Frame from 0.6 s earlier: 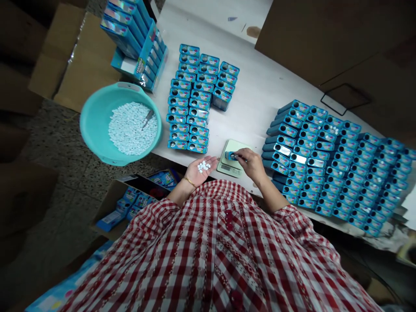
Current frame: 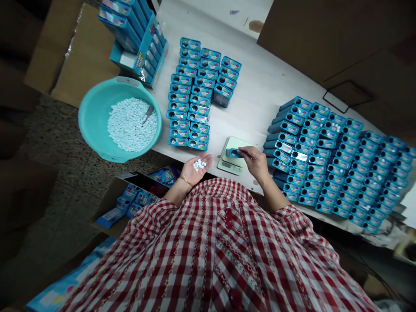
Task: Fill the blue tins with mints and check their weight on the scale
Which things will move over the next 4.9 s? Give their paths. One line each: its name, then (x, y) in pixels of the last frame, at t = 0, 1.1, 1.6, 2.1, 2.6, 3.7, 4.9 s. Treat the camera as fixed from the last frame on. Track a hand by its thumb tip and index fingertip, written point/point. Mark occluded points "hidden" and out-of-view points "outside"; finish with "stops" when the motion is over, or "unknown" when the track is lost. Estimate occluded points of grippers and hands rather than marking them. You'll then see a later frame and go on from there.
blue mint tin: (234, 153) (239, 153) (225, 115) (220, 103) stops
blue mint tin: (278, 165) (278, 165) (278, 165) (278, 165) (278, 163) (240, 150) (241, 151)
handful of white mints: (200, 165) (202, 177) (196, 173) (198, 169) (210, 164) (203, 168) (203, 167)
left hand: (200, 157)/(204, 155) (202, 169)/(206, 168) (196, 165)/(198, 165) (199, 162)/(202, 161) (215, 158)/(216, 160) (205, 161)/(208, 163) (203, 160)/(207, 159)
right hand: (244, 153)/(239, 150) (223, 170)/(219, 163) (231, 117)/(230, 112) (241, 126)/(238, 118) (276, 170)/(276, 163) (240, 155)/(237, 151) (244, 156)/(248, 145)

